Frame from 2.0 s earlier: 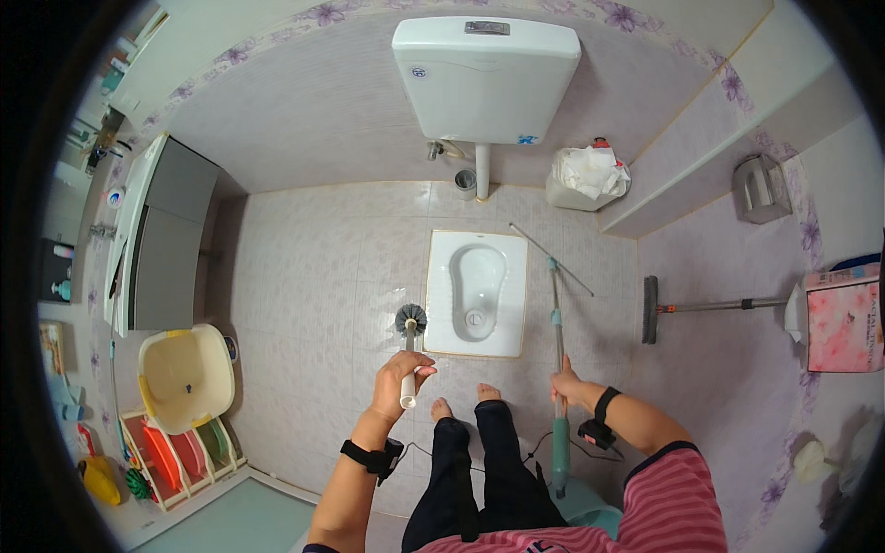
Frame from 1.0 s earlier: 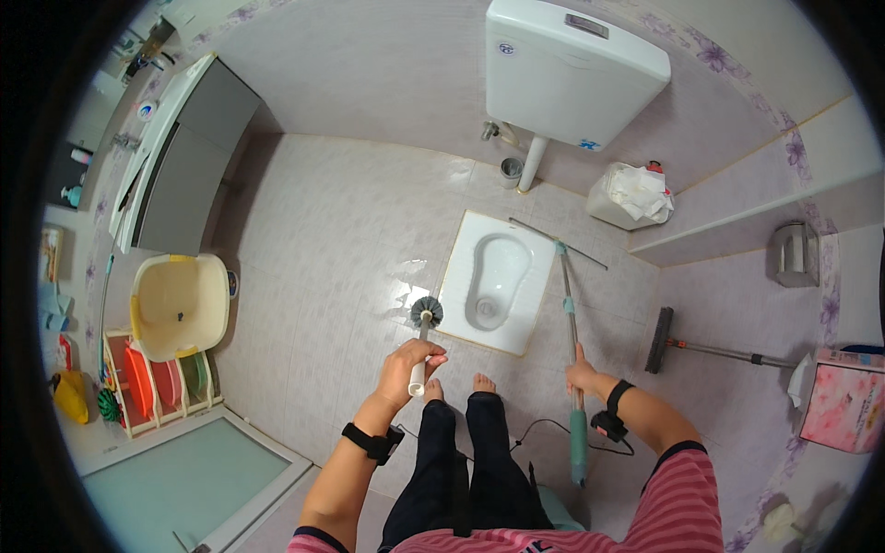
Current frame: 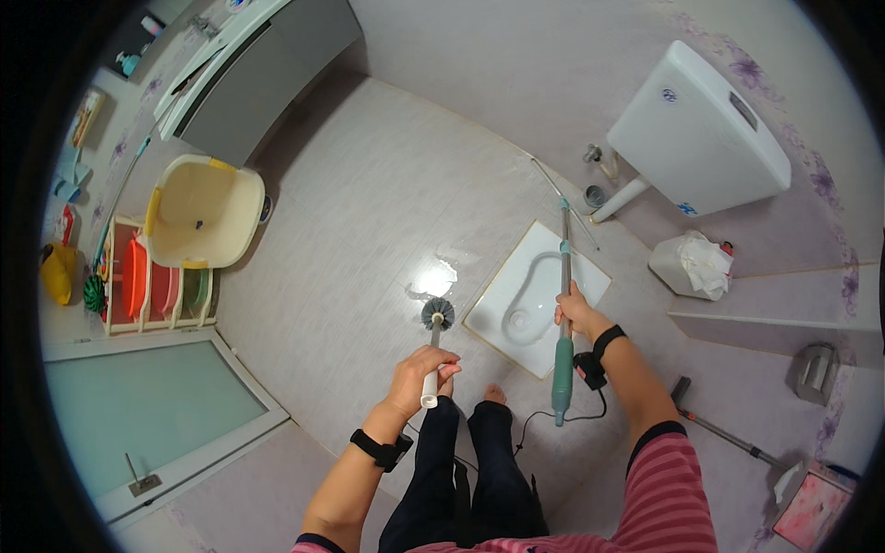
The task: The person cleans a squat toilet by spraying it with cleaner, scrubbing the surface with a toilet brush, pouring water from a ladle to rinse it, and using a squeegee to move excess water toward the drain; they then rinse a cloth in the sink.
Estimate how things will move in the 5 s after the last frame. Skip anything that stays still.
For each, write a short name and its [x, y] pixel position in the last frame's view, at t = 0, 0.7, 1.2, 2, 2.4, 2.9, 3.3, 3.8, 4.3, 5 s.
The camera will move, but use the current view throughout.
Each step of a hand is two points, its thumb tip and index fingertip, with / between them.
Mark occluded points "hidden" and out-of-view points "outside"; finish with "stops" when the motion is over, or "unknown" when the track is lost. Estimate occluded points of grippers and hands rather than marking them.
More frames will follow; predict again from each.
toilet brush with white handle: [434, 344] [394, 355] [372, 364] [387, 375] [334, 396] [319, 402] [347, 417] [375, 423] [378, 426] [425, 405]
floor squeegee with green grip: [566, 288] [607, 363] [530, 278] [629, 360] [546, 350] [519, 349] [618, 332] [563, 351] [601, 353] [587, 410]
left hand: [460, 368]/[455, 361] [421, 381]/[416, 366] [395, 385]/[387, 377] [408, 398]/[401, 390] [355, 416]/[350, 411] [336, 419]/[331, 414] [366, 435]/[361, 428] [396, 444]/[388, 437] [401, 446]/[392, 438] [444, 434]/[435, 421]
right hand: [558, 299]/[572, 280] [605, 416]/[608, 382] [535, 314]/[522, 288] [643, 416]/[634, 389] [560, 404]/[539, 387] [525, 394]/[498, 379] [634, 395]/[608, 371] [596, 410]/[568, 393] [637, 416]/[609, 395] [589, 500]/[605, 468]

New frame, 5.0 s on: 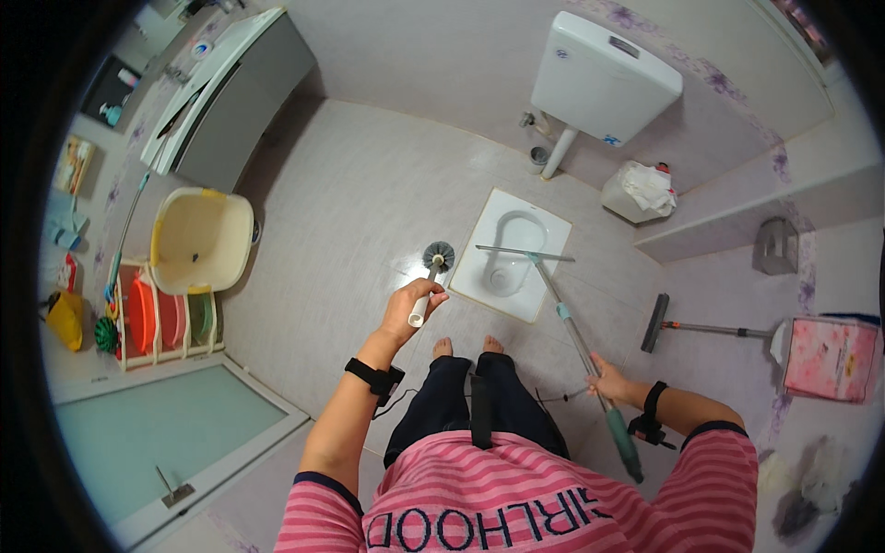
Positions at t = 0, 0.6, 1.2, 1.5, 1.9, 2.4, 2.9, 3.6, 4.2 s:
toilet brush with white handle: [430, 279] [496, 241] [567, 232] [576, 226] [564, 219] [490, 235] [461, 249] [447, 225] [433, 176]
floor squeegee with green grip: [579, 343] [637, 312] [696, 289] [707, 265] [702, 280] stops
left hand: [446, 297]/[439, 294] [539, 257]/[530, 250] [665, 256]/[656, 248] [675, 245]/[669, 238] [666, 232]/[657, 223] [545, 242]/[533, 232] [372, 315]/[361, 280] [213, 258]/[213, 243] [235, 133]/[242, 122]
right hand: [587, 380]/[594, 351] [668, 317]/[659, 316] [760, 293]/[752, 289] [784, 270]/[777, 265] [769, 261]/[767, 259] [583, 279]/[586, 259] [365, 312]/[348, 303] [340, 248]/[339, 240] [350, 140]/[355, 136]

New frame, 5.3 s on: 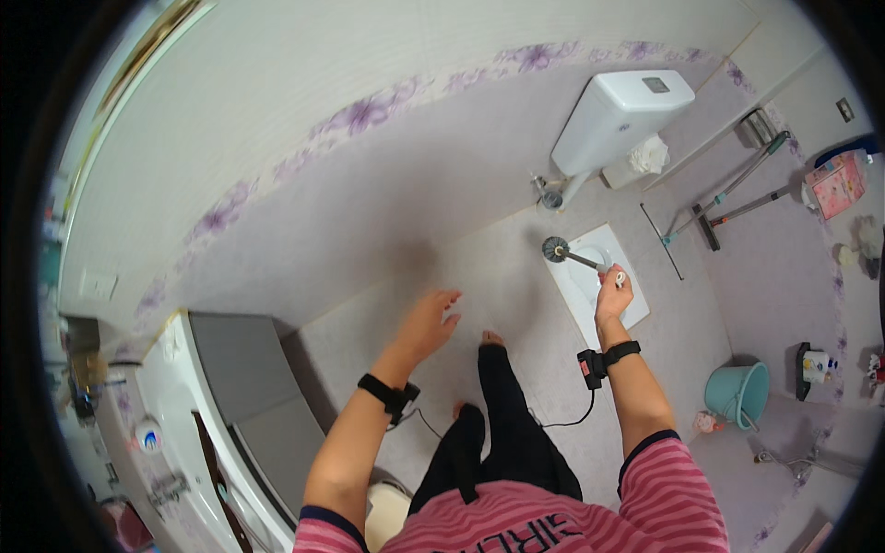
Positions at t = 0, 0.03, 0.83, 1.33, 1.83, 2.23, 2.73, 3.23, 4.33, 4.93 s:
toilet brush with white handle: [586, 263] [585, 256] [579, 201] [574, 198] [567, 204] [567, 204] hidden hidden hidden hidden
brown cloth: [216, 477] [216, 477] [216, 477] [216, 477] [216, 477] [216, 477] [216, 477] [216, 477] [258, 545] outside
left hand: [456, 314]/[458, 295] [461, 305]/[463, 286] [533, 218]/[535, 207] [538, 194]/[540, 182] [516, 202]/[516, 189] [444, 237]/[439, 217] [304, 530]/[279, 514] outside outside outside
right hand: [612, 266]/[612, 264] [612, 259]/[612, 257] [595, 181]/[596, 181] [583, 173]/[586, 176] [571, 214]/[576, 209] [513, 274]/[509, 270] [348, 438]/[345, 431] outside outside outside

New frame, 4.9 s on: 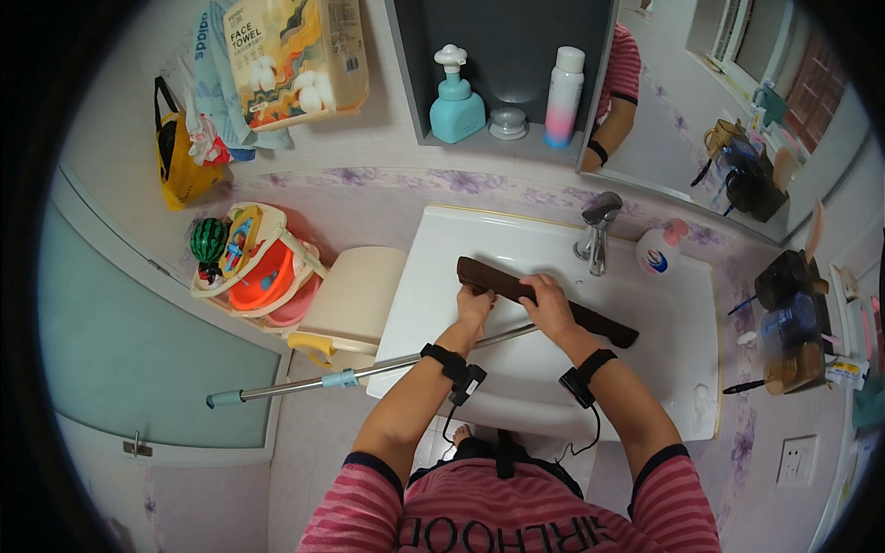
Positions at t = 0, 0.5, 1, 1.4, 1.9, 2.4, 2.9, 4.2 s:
left hand: [494, 291]/[489, 284] [496, 294]/[484, 279] [490, 296]/[473, 272] [485, 301]/[474, 276] [495, 290]/[485, 277] [502, 285]/[493, 279] [513, 297]/[492, 282] [556, 314]/[547, 305]
right hand: [526, 297]/[526, 281] [502, 295]/[502, 286] [500, 295]/[500, 288] [507, 293]/[505, 286] [517, 292]/[518, 279] [559, 309]/[560, 293] [563, 311]/[563, 301] [574, 311]/[569, 305]

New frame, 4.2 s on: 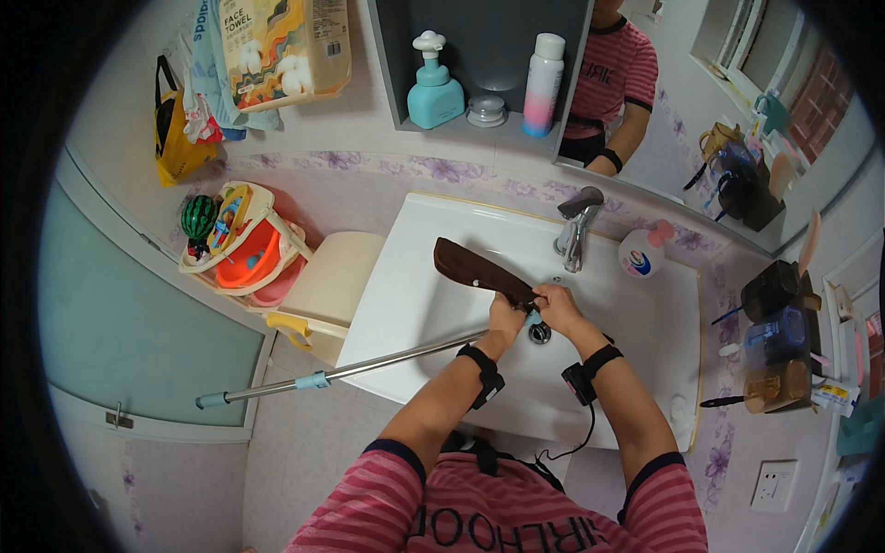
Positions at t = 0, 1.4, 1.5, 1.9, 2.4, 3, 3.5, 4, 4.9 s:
squeegee with steel and light blue pole: [382, 361] [385, 361] [381, 364] [373, 358] [371, 365] [396, 358] [359, 368] [330, 330] [405, 252]
brown cloth: [514, 288] [472, 271] [469, 271] [493, 278] [555, 320] [570, 326] [574, 328] [573, 327] [555, 323]
left hand: [520, 302]/[512, 292] [425, 251]/[440, 240] [423, 250]/[437, 239] [435, 233]/[446, 244] [405, 247]/[424, 262] [444, 294]/[439, 296] [451, 345]/[457, 330] [404, 316]/[417, 295] [396, 261]/[397, 242]
right hand: [539, 300]/[535, 293] [472, 263]/[474, 257] [466, 262]/[469, 258] [498, 253]/[507, 255] [581, 307]/[590, 314] [530, 330]/[526, 297] [536, 326]/[529, 304] [560, 321]/[557, 300] [545, 334]/[547, 307]

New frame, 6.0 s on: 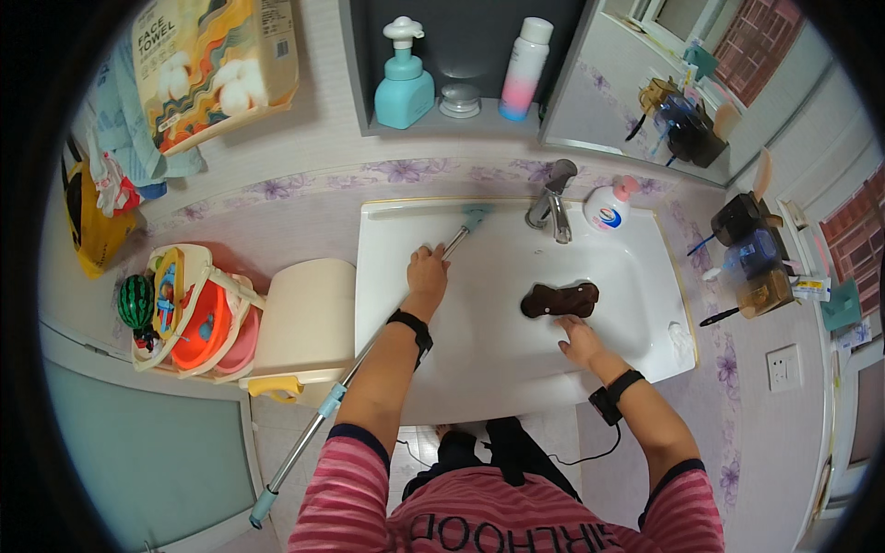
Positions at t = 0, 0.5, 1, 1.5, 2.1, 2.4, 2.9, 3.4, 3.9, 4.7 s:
squeegee with steel and light blue pole: [365, 353] [383, 327] stops
brown cloth: [559, 300] [569, 301] [582, 288] [579, 268] [575, 273] [568, 279] [571, 276] [568, 271] [564, 273] [585, 289]
faucet lever: [560, 174] [560, 174] [560, 174] [571, 177] [581, 169] stops
left hand: [444, 264]/[442, 244] [515, 294]/[505, 266] [581, 290]/[565, 260] [563, 246]/[574, 251] [556, 255]/[571, 257] [539, 246]/[544, 249] [539, 246]/[545, 242] [538, 238]/[540, 237] [517, 237]/[521, 231] [576, 288]/[571, 257]
right hand: [562, 345]/[558, 322] [601, 304]/[595, 284] [587, 282]/[578, 274] [598, 195]/[595, 171] [607, 240]/[607, 233] [576, 263]/[568, 262] [585, 270]/[574, 270] [577, 274]/[571, 272] [581, 268]/[571, 270] [567, 267]/[563, 277]

